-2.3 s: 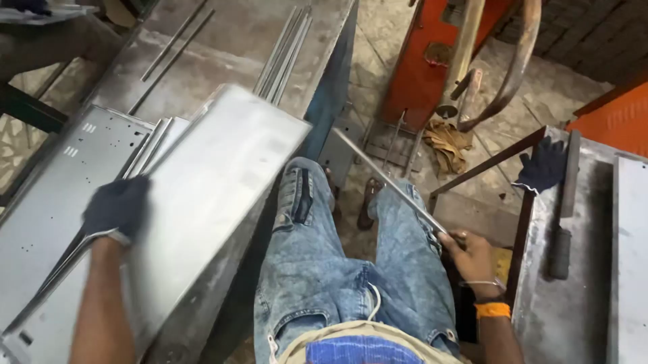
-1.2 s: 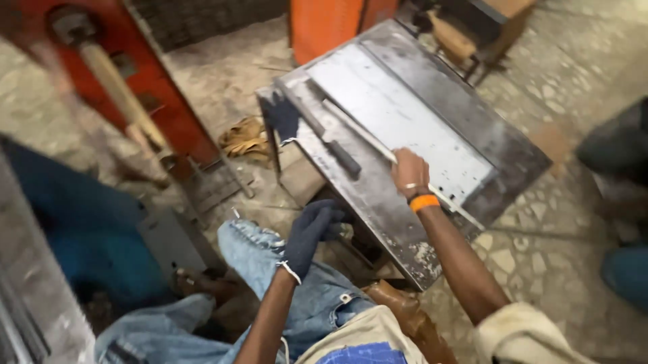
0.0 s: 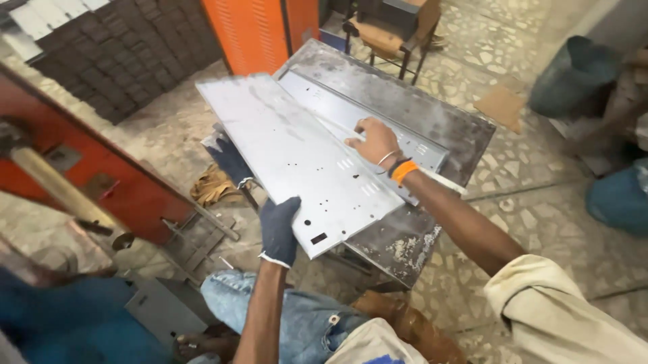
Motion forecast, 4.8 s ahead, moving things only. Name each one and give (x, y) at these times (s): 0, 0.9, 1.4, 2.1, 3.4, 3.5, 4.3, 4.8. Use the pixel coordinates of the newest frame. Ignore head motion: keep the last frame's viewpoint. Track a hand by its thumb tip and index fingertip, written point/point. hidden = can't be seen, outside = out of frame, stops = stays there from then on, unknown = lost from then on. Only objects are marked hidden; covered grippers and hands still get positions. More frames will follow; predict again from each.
grey sheet metal panel with smudges: (299, 162) (128, 237) (147, 247) (175, 228) (172, 263) (166, 268) (193, 251) (191, 250)
long flat metal bar: (400, 164) (127, 164) (193, 136) (75, 196) (69, 237) (65, 243) (85, 221) (81, 220)
left hand: (295, 200)/(296, 188) outside/(88, 345) outside outside outside outside outside outside
right hand: (346, 141)/(356, 131) (163, 232)/(165, 220) (162, 164)/(166, 154) (88, 172)/(104, 167) (91, 216)/(80, 215) (90, 225)/(66, 226) (106, 219)/(87, 212) (99, 216)/(83, 211)

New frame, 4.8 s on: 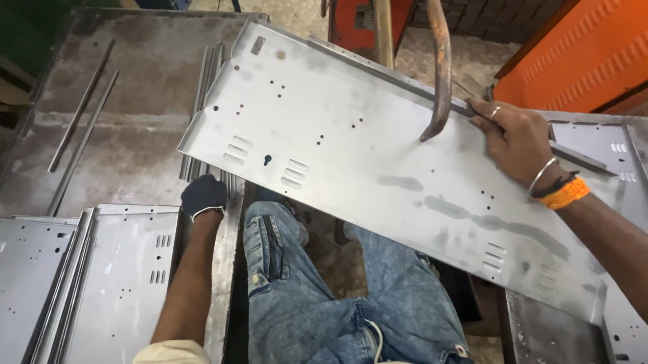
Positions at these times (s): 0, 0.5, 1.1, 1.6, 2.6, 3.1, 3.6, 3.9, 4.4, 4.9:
grey sheet metal panel with smudges: (395, 174) (396, 168) (400, 177) (401, 182) (407, 186) (413, 182) (425, 184) (425, 184) (419, 186) (412, 190)
long flat metal bar: (461, 105) (461, 103) (428, 101) (430, 100) (438, 109) (442, 107) (443, 108) (431, 109) (433, 109) (439, 111)
thin metal channel strip: hidden hidden (162, 80) (284, 143) (435, 120) (439, 116) (440, 119) (428, 118) (431, 118) (437, 119)
left hand: (218, 181)/(213, 187) (234, 181)/(226, 187) (142, 187)/(144, 173) (144, 165)/(154, 158) (277, 109)/(272, 98) (278, 112)/(270, 110) (263, 101)/(273, 98) (260, 86)/(271, 92) (280, 122)/(281, 103) (280, 116)/(274, 108)
right hand: (476, 117)/(471, 101) (474, 116)/(470, 100) (456, 106)/(446, 92) (450, 103)/(442, 92) (461, 118)/(455, 102) (483, 114)/(462, 100) (490, 116)/(458, 97) (475, 114)/(452, 100) (479, 117)/(452, 102) (491, 116)/(493, 109)

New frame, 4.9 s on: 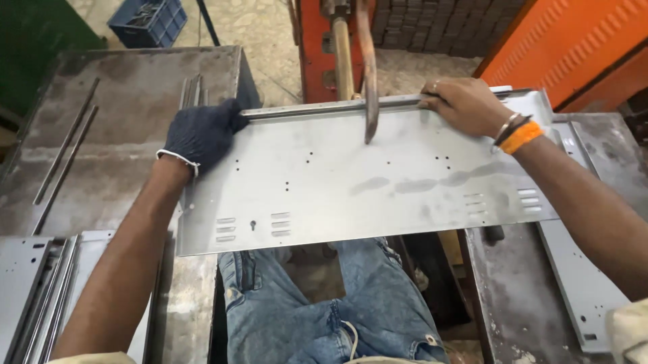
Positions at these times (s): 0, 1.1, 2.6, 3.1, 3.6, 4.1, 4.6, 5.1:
grey sheet metal panel with smudges: (364, 174) (373, 193) (474, 206) (393, 193) (327, 193) (303, 207) (277, 212) (231, 227)
long flat metal bar: (377, 102) (392, 121) (489, 134) (416, 121) (343, 126) (341, 131) (328, 134) (270, 147)
thin metal channel strip: (377, 109) (391, 127) (489, 139) (415, 126) (341, 131) (340, 136) (327, 139) (269, 152)
left hand: (240, 120)/(236, 114) (259, 131)/(253, 122) (342, 123)/(337, 122) (283, 128)/(273, 125) (287, 139)/(275, 111) (342, 137)/(329, 133) (332, 142)/(302, 141) (277, 157)/(248, 158)
right hand: (421, 102)/(424, 97) (418, 127)/(429, 120) (487, 140)/(507, 134) (445, 131)/(451, 119) (395, 130)/(412, 132) (388, 134)/(399, 134) (396, 135)/(400, 123) (407, 140)/(401, 138)

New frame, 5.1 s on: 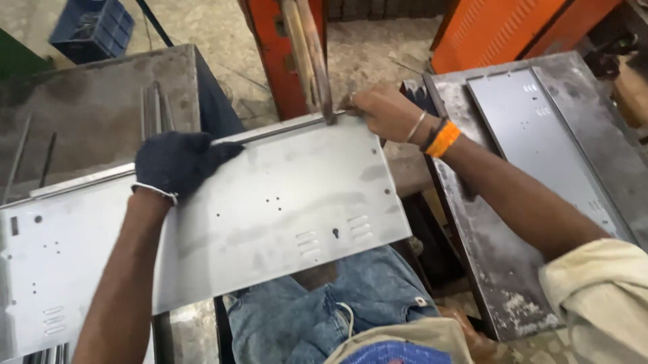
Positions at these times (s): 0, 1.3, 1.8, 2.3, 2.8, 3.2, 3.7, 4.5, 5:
grey sheet metal panel with smudges: (202, 231) (287, 252) (234, 267) (97, 349) (113, 265) stops
grey sheet metal panel: (542, 157) (542, 157) (542, 157) (542, 157) (542, 157) (542, 157) (542, 157) (505, 162) (416, 137)
long flat metal bar: (228, 142) (307, 183) (407, 175) (332, 204) (320, 218) (456, 197) (550, 227) (539, 208) (504, 112)
left hand: (236, 151)/(208, 158) (302, 202)/(284, 192) (249, 203)/(237, 205) (41, 328)/(38, 333) (251, 209)/(264, 207) (396, 181)/(398, 177) (430, 196)/(433, 199) (509, 216)/(502, 183) (380, 202)/(384, 161)
right hand: (367, 110)/(361, 108) (314, 200)/(321, 173) (424, 182)/(434, 180) (357, 212)/(364, 213) (339, 226)/(348, 220) (439, 195)/(451, 193) (526, 192)/(536, 187) (512, 165)/(509, 171) (477, 141)/(475, 125)

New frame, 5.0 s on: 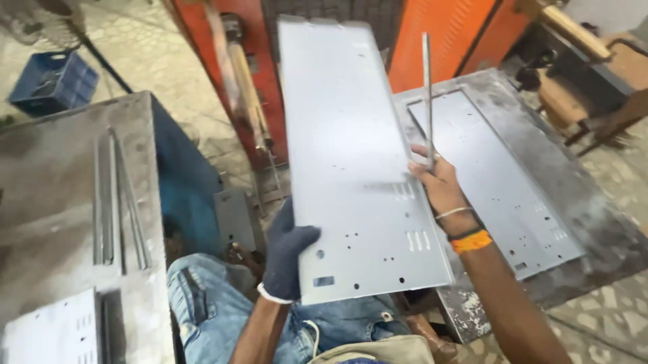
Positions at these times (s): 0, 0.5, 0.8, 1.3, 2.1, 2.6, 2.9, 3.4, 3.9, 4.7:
grey sheet metal panel: (354, 167) (241, 189) (240, 167) (237, 175) (250, 166) (225, 157) (241, 158) (252, 164) (255, 164) (216, 170)
long flat metal bar: (429, 136) (360, 139) (390, 106) (252, 126) (293, 105) (289, 102) (294, 103) (280, 105) (268, 96) (236, 108)
thin metal channel strip: hidden hidden hidden hidden hidden (107, 208) (116, 239) (7, 191) (174, 162) (246, 113)
left hand: (315, 235)/(319, 195) (199, 270)/(201, 235) (136, 205)/(125, 186) (146, 210)/(119, 150) (42, 198)/(44, 196) (136, 259)/(135, 265) (143, 293)/(150, 293) outside outside (85, 168)/(78, 164)
right hand: (411, 165)/(408, 150) (352, 156)/(353, 151) (377, 104)/(384, 103) (247, 133)/(250, 118) (285, 108)/(292, 101) (290, 105)/(299, 99) (301, 104)/(306, 100) (295, 102)/(303, 100) (271, 93)/(271, 94) (263, 102)/(275, 99)

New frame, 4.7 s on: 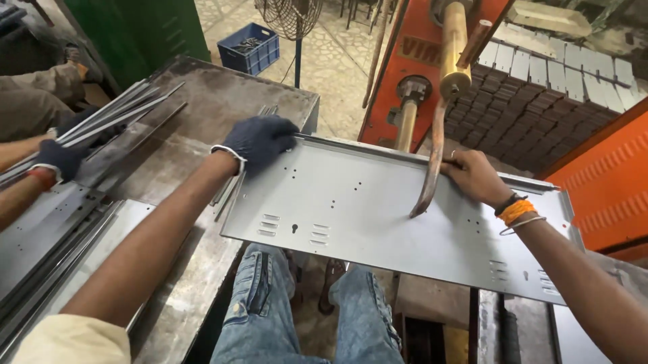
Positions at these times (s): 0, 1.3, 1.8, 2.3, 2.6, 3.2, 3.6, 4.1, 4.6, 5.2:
grey sheet metal panel: (400, 207) (397, 204) (395, 200) (392, 204) (391, 203) (395, 206) (391, 224) (390, 262) (399, 269) (449, 280)
long flat metal bar: (425, 162) (416, 152) (412, 151) (409, 153) (413, 153) (421, 156) (413, 164) (417, 200) (431, 208) (476, 219)
thin metal channel strip: (420, 166) (413, 156) (410, 155) (406, 157) (410, 157) (417, 160) (409, 168) (414, 204) (429, 212) (472, 223)
left hand: (298, 142)/(293, 135) (288, 106)/(294, 115) (286, 104)/(293, 113) (289, 107)/(294, 116) (299, 119)/(300, 121) (306, 135)/(301, 132) (297, 144)/(298, 139) (291, 179)/(294, 172) (297, 182)/(297, 173) (349, 184)/(347, 179)
right hand: (442, 166)/(452, 169) (424, 162)/(422, 154) (420, 159)/(416, 149) (420, 163)/(422, 156) (422, 163)/(421, 156) (437, 164)/(438, 162) (446, 173)/(454, 178) (448, 211)/(461, 217) (456, 218)/(460, 217) (483, 226)/(494, 223)

